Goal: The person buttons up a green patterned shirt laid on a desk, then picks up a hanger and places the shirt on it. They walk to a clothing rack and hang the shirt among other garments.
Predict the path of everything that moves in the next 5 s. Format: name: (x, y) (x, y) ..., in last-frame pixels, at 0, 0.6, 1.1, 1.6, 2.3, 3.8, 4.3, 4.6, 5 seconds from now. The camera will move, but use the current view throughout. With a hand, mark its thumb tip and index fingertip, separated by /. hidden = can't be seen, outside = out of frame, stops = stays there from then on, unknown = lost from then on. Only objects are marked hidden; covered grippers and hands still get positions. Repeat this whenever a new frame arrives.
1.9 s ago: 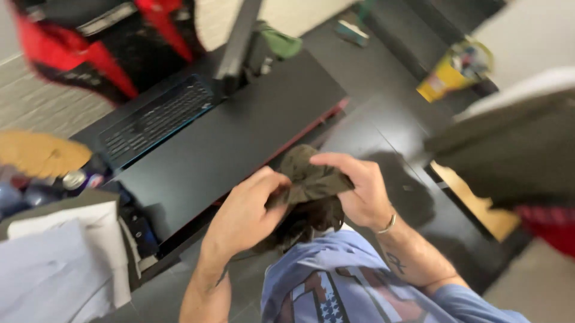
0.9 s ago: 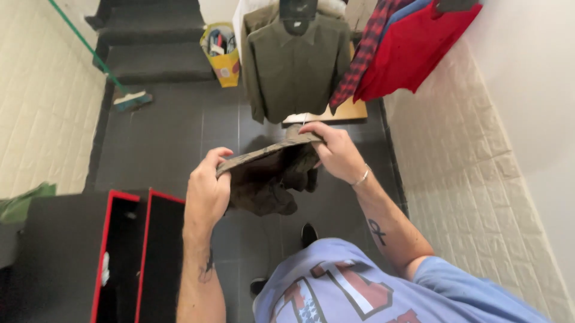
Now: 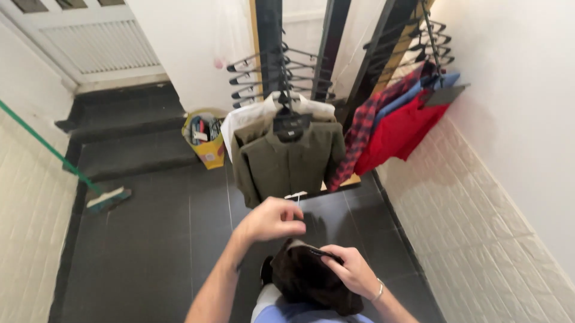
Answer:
green patterned shirt: (310, 278) (273, 222) (283, 224) (287, 221) (288, 235) outside outside outside outside
black plastic hanger: (283, 97) (283, 90) (282, 84) (205, 94) (198, 321) outside outside outside outside
left hand: (303, 225)/(301, 222) (276, 84)/(280, 80) (282, 72)/(279, 79) (224, 78)/(224, 74) outside/(180, 318) outside outside outside outside
right hand: (322, 257)/(316, 257) (299, 226)/(290, 220) (308, 226)/(299, 219) (307, 212)/(306, 207) (276, 219)/(271, 218) outside outside outside outside

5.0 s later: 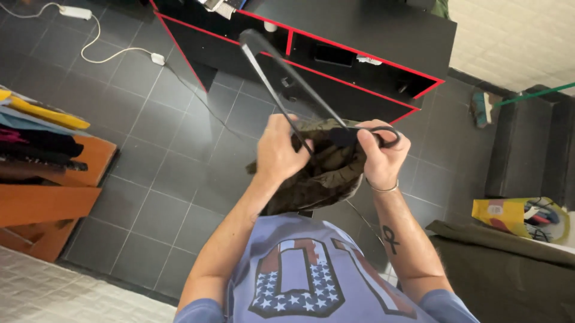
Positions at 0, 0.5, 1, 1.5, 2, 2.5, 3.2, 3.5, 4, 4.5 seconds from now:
green patterned shirt: (323, 172) (333, 153) (308, 116) (322, 136) (337, 147) (336, 137) (327, 119) (313, 109) (312, 70) outside
black plastic hanger: (337, 133) (361, 134) (343, 123) (336, 128) (340, 117) (339, 117) (330, 91) (318, 74) (347, 22) outside
left hand: (305, 142)/(292, 122) (304, 133)/(309, 121) (273, 83)/(279, 74) (304, 123)/(294, 116) (323, 119)/(309, 124) (337, 119)/(332, 115) (332, 81)/(326, 78) (318, 69)/(313, 59) (247, 3)/outside outside
right hand: (358, 129)/(362, 140) (374, 130)/(379, 129) (376, 135)/(377, 139) (351, 125)/(353, 127) (345, 110)/(348, 110) (340, 111)/(343, 108) (355, 98)/(365, 86) (364, 90)/(363, 73) (385, 28)/(398, 23) outside

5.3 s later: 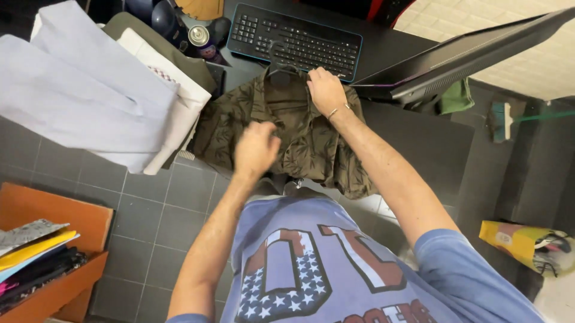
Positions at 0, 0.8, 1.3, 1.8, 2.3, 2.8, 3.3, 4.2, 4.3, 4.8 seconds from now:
green patterned shirt: (292, 139) (280, 136) (285, 131) (287, 131) (288, 125) (288, 125) (289, 128) stops
left hand: (273, 138)/(271, 128) (274, 142)/(273, 142) (279, 120)/(280, 116) (281, 126)/(273, 128) (289, 128)/(283, 126) (293, 126)/(284, 125) (286, 127)/(287, 122) (287, 127)/(287, 125) (286, 126)/(287, 124) (282, 130)/(281, 125)
right hand: (307, 82)/(310, 75) (293, 129)/(305, 128) (296, 124)/(300, 126) (295, 125)/(297, 126) (292, 126)/(296, 127) (291, 127)/(295, 128) (289, 128)/(294, 127) (288, 132)/(291, 128) stops

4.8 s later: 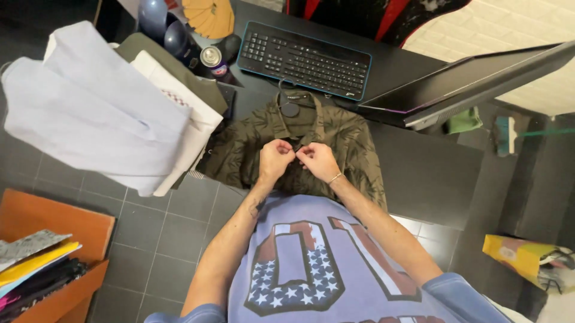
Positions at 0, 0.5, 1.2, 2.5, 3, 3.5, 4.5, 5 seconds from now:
left hand: (291, 152)/(290, 147) (291, 149)/(288, 144) (293, 126)/(293, 123) (298, 131)/(296, 127) (297, 132)/(298, 129) (297, 134)/(300, 132) (299, 133)/(304, 127) (299, 133)/(303, 127)
right hand: (297, 153)/(299, 153) (301, 149)/(301, 150) (310, 134)/(314, 136) (298, 136)/(298, 133) (301, 139)/(302, 135) (301, 142)/(308, 134) (302, 135)/(304, 131) (306, 133)/(305, 130)

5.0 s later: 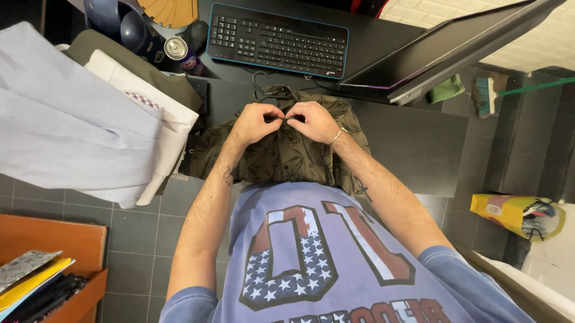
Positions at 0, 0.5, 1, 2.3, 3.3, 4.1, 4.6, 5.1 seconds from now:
green patterned shirt: (286, 144) (286, 143) (286, 145) (280, 146) (298, 242) outside outside outside
black plastic hanger: (269, 99) (269, 99) (269, 99) (269, 99) (274, 265) outside outside outside
left hand: (281, 123)/(284, 116) (280, 123)/(283, 109) (283, 123)/(283, 117) (250, 131)/(231, 110) (227, 243)/(224, 234) outside outside outside
right hand: (288, 122)/(287, 119) (288, 123)/(289, 121) (290, 120)/(287, 120) (286, 95)/(284, 80) (256, 237)/(270, 244) outside outside outside

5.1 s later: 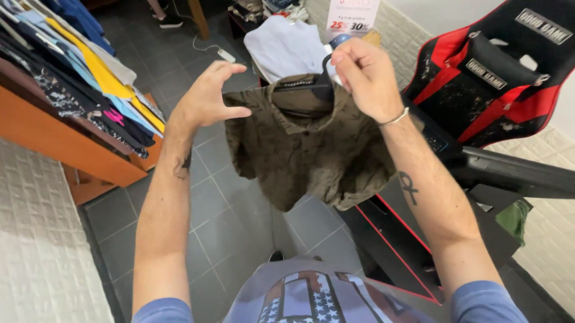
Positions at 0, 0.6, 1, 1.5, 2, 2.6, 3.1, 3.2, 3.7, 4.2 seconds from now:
green patterned shirt: (305, 148) (293, 140) (287, 145) (303, 171) (315, 181) (403, 261) outside outside outside outside
black plastic hanger: (323, 88) (325, 93) (319, 99) (305, 120) (332, 155) (369, 226) (393, 314) outside outside outside
left hand: (250, 110)/(249, 74) (214, 100)/(213, 89) (216, 76)/(218, 80) (278, 116)/(276, 123) (328, 156)/(312, 155) (364, 228)/(373, 221) (371, 308)/(388, 306) outside outside outside
right hand: (335, 55)/(335, 70) (349, 59)/(345, 70) (334, 68)/(334, 82) (302, 94)/(305, 113) (345, 141)/(342, 143) (434, 297)/(430, 293) outside outside outside outside

